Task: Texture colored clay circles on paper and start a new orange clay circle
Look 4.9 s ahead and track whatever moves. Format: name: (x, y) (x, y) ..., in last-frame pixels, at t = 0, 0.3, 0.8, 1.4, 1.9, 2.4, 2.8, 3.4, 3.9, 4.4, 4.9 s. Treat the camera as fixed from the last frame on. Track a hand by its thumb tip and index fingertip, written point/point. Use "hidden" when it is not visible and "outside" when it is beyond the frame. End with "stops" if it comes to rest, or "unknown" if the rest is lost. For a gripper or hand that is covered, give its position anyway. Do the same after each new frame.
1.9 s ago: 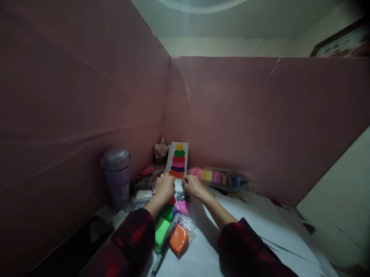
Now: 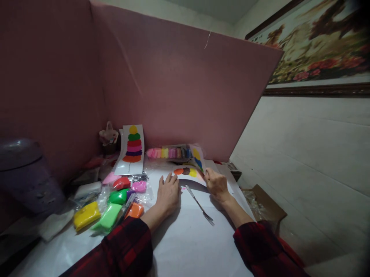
paper strip with yellow-to-purple clay circles: (197, 158) (225, 150) (274, 131) (276, 131) (257, 136) (230, 165) (173, 239) (179, 245) (148, 210) stops
paper strip with blue-to-purple clay circles: (186, 173) (193, 173) (196, 175) (184, 162) (180, 167) (176, 174) (159, 171) (141, 162) (154, 172) (165, 149) (148, 155)
left hand: (179, 186)/(182, 183) (169, 172)/(176, 171) (169, 166)/(175, 166) (160, 158)/(158, 155) unknown
right hand: (207, 173)/(205, 175) (234, 160)/(233, 159) (290, 155)/(277, 154) (291, 158)/(282, 162) (276, 155)/(266, 157) (260, 161)/(253, 164) (183, 213)/(177, 209) (193, 244)/(199, 243) (185, 163)/(186, 158) (179, 148)/(180, 152) (163, 155)/(164, 156)

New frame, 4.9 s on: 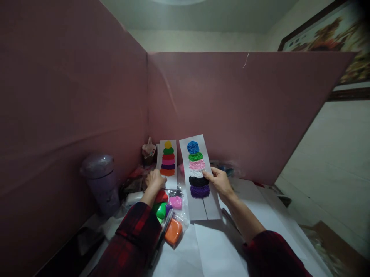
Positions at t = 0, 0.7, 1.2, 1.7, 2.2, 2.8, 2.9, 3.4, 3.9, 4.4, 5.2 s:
paper strip with yellow-to-orange clay circles: (168, 163) (169, 146) (157, 133) (154, 132) (175, 144) (188, 147) (183, 148) (166, 164) (165, 164) (166, 162) (164, 158)
paper strip with blue-to-purple clay circles: (198, 175) (196, 167) (166, 165) (160, 169) (151, 150) (151, 150) (151, 150) (151, 150) hidden hidden hidden
left hand: (165, 173)/(160, 171) (167, 151)/(165, 147) (155, 140)/(152, 128) (152, 138)/(147, 126) (168, 147)/(167, 135) (177, 165)/(178, 158) (173, 160)/(173, 158) (162, 168)/(158, 167) (162, 171)/(159, 168) (162, 166)/(159, 163) (176, 170)/(174, 167)
right hand: (202, 171)/(201, 172) (203, 163)/(203, 164) (174, 149)/(176, 148) (163, 164)/(165, 159) (187, 140)/(178, 147) (196, 135)/(203, 124) unknown

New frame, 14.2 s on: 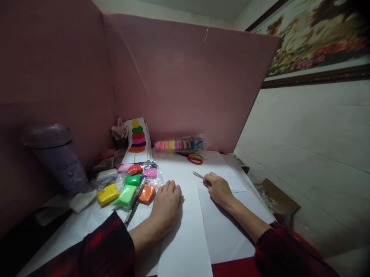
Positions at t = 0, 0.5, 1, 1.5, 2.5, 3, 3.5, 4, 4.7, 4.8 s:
paper strip with yellow-to-purple clay circles: (186, 224) (186, 224) (186, 224) (186, 224) (186, 224) (186, 224) (186, 224) (188, 224) (195, 224) (195, 224)
left hand: (179, 194)/(180, 192) (179, 194)/(181, 193) (179, 194)/(181, 193) (179, 195)/(180, 193) (179, 195)/(180, 191) (180, 194)/(180, 192) (181, 196)/(181, 193) (192, 208)/(186, 197) (193, 214)/(190, 201) (193, 214)/(190, 201)
right hand: (209, 182)/(205, 186) (209, 183)/(205, 186) (209, 182)/(205, 186) (208, 183)/(204, 186) (208, 183)/(205, 186) (206, 182)/(206, 186) (210, 179)/(210, 183) (211, 177)/(208, 178) (201, 185)/(196, 185) (204, 183)/(200, 183)

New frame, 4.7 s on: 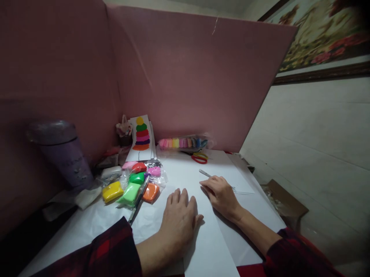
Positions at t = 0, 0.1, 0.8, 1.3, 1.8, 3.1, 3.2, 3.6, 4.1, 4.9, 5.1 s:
paper strip with yellow-to-purple clay circles: (199, 225) (199, 225) (198, 218) (194, 207) stops
black pen: (139, 199) (139, 199) (139, 199) (139, 199) (147, 180) (190, 190) (188, 191) (192, 197) (196, 208) (207, 182) (206, 181)
left hand: (198, 215)/(194, 201) (198, 215)/(194, 201) (201, 220)/(198, 201) (204, 221)/(203, 204) (148, 188)/(152, 187) (181, 174)/(178, 176) (179, 172)/(177, 176) (180, 186)/(183, 186) (182, 210)/(179, 219) (183, 196)/(180, 206) (182, 200)/(185, 206)
right hand: (206, 185)/(200, 185) (209, 183)/(205, 183) (217, 196)/(213, 199) (208, 196)/(200, 195) (203, 198)/(199, 198) (198, 200)/(191, 203) (196, 200)/(191, 209) (197, 200)/(197, 216) (200, 207)/(208, 217) (211, 191)/(201, 184) (208, 193)/(201, 182)

